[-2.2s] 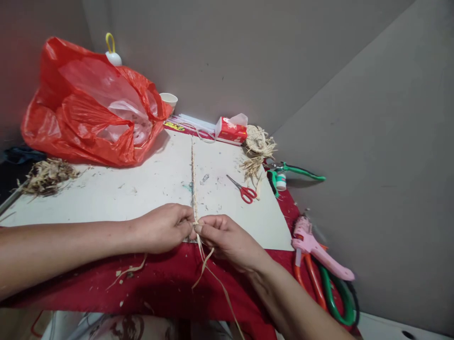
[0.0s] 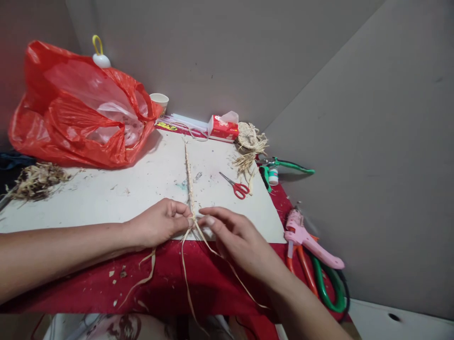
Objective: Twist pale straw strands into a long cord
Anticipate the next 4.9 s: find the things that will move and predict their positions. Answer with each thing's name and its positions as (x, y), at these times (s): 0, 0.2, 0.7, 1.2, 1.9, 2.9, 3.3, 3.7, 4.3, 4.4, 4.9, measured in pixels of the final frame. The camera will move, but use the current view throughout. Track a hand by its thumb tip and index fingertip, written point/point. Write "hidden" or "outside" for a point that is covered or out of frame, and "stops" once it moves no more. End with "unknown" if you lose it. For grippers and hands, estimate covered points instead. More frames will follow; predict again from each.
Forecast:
braided pale straw cord: (191, 196) (190, 196) (187, 198) (188, 201) (191, 199) (195, 202) (196, 199) (194, 200) (197, 202) (196, 201) (205, 210)
left hand: (201, 225)/(193, 231) (197, 226)/(192, 233) (188, 235)/(188, 244) (184, 245)/(190, 245) (195, 232)/(193, 244) (191, 164)/(190, 170) (205, 221)/(199, 227) (193, 228)/(195, 229) (168, 192)/(166, 197) (179, 171)/(179, 175) (261, 166)/(267, 169)
right hand: (208, 219)/(205, 228) (193, 219)/(199, 240) (191, 230)/(191, 243) (185, 226)/(199, 245) (194, 225)/(197, 240) (203, 224)/(201, 237) (202, 223)/(198, 237) (198, 224)/(197, 238) (200, 224)/(199, 239) (199, 224)/(198, 238) (204, 224)/(201, 238)

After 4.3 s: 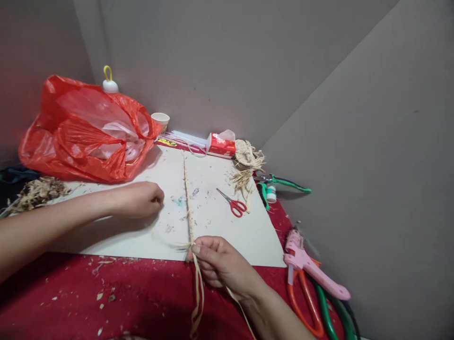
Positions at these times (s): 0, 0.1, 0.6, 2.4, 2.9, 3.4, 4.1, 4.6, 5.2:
braided pale straw cord: (190, 221) (189, 220) (198, 230) hidden hidden hidden (191, 211) (194, 218) (198, 217)
pale straw strand: hidden hidden hidden hidden hidden (360, 117) hidden hidden (128, 286)
left hand: (163, 210)/(161, 214) (175, 189)/(174, 193) (256, 184)/(262, 188) (277, 158)/(272, 152) (292, 136)/(285, 133) (324, 102)/(321, 104) (212, 238)/(216, 259) unknown

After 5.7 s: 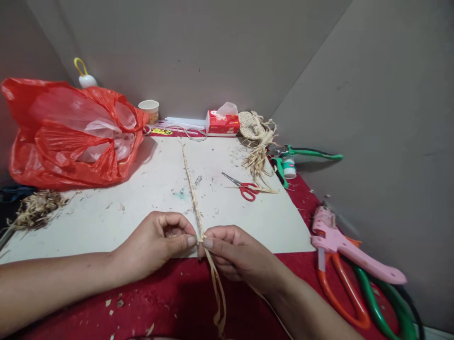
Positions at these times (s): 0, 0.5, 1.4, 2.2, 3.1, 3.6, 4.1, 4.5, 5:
braided pale straw cord: (198, 212) (198, 212) (195, 213) (196, 212) (194, 213) (193, 214) (192, 217) (187, 219) (184, 213)
pale straw strand: (142, 299) (165, 291) (137, 294) (159, 304) (137, 292) (145, 302) (139, 311) (135, 313) (128, 299)
left hand: (201, 241)/(196, 244) (206, 241)/(201, 241) (192, 241)/(189, 256) (202, 242)/(197, 257) (203, 241)/(193, 251) (200, 241)/(192, 254) (200, 243)/(192, 257) (196, 244)/(186, 253) (194, 249)/(186, 258)
right hand: (204, 238)/(203, 258) (204, 239)/(206, 258) (200, 240)/(202, 261) (196, 241)/(200, 264) (199, 246)/(210, 265) (202, 251)/(207, 272) (194, 254)/(194, 274) (189, 305)/(198, 313) (184, 240)/(192, 264)

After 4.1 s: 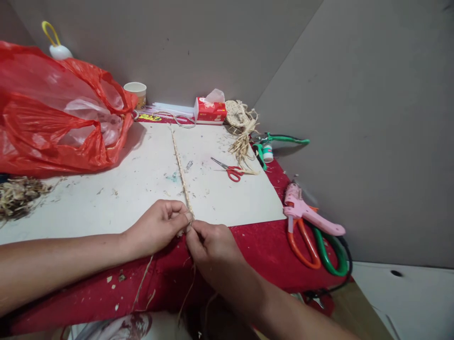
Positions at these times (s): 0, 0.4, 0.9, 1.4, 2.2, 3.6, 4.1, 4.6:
pale straw strand: (143, 279) (140, 280) (131, 270) (128, 270) (109, 280) (115, 269) (119, 271) (127, 276)
left hand: (195, 216)/(189, 229) (193, 216)/(184, 226) (191, 221)/(184, 230) (190, 214)/(185, 231) (186, 232)/(187, 241) (185, 222)/(186, 239) (187, 223)/(175, 235) (193, 225)/(185, 241)
right hand: (190, 228)/(190, 246) (189, 266)/(197, 274) (181, 214)/(189, 235) (185, 215)/(186, 235) (180, 221)/(189, 248) (183, 223)/(185, 238) (189, 226)/(199, 240) (190, 238)/(194, 260)

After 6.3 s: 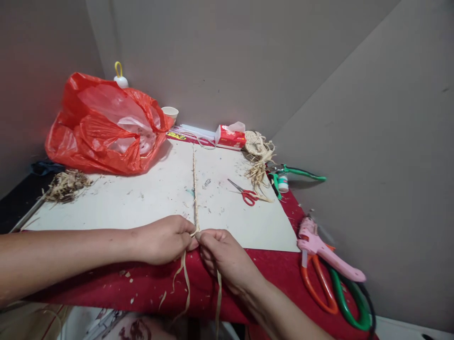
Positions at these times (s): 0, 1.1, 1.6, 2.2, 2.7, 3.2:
braided pale straw cord: (196, 208) (201, 210) (201, 207) (203, 207) (204, 208) (209, 210)
left hand: (194, 242)/(193, 255) (208, 238)/(206, 249) (200, 234)/(201, 247) (210, 235)/(208, 247) (211, 236)/(204, 244) (217, 235)/(209, 247)
right hand: (195, 233)/(203, 250) (203, 235)/(204, 249) (205, 235)/(207, 251) (207, 240)/(215, 255) (210, 240)/(215, 254) (208, 245)/(213, 268)

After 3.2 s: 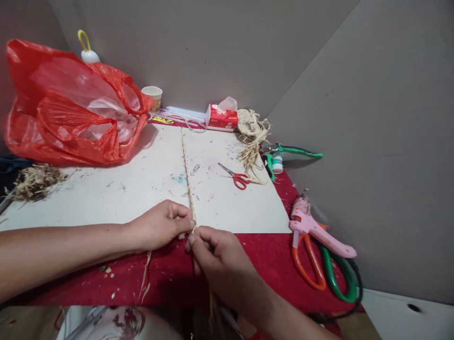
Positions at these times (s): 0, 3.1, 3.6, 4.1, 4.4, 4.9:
wide pale straw strand: hidden hidden (279, 111) (269, 134) (225, 221) (202, 253)

